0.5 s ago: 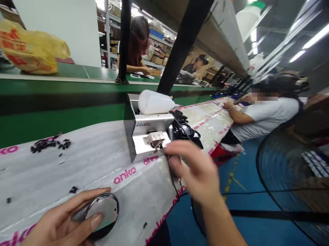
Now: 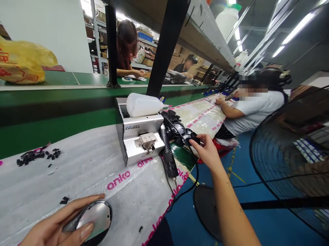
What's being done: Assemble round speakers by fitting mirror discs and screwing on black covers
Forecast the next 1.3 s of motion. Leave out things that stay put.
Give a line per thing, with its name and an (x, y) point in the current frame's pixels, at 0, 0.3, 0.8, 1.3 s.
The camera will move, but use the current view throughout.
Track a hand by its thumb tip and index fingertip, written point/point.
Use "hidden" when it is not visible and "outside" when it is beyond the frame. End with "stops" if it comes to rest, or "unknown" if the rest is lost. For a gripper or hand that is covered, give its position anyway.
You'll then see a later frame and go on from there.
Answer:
round black cover: (195, 140) (187, 143) (139, 194) (112, 229)
right hand: (191, 139)/(195, 135) (185, 151)/(191, 132) (128, 191)/(141, 186) outside/(106, 206)

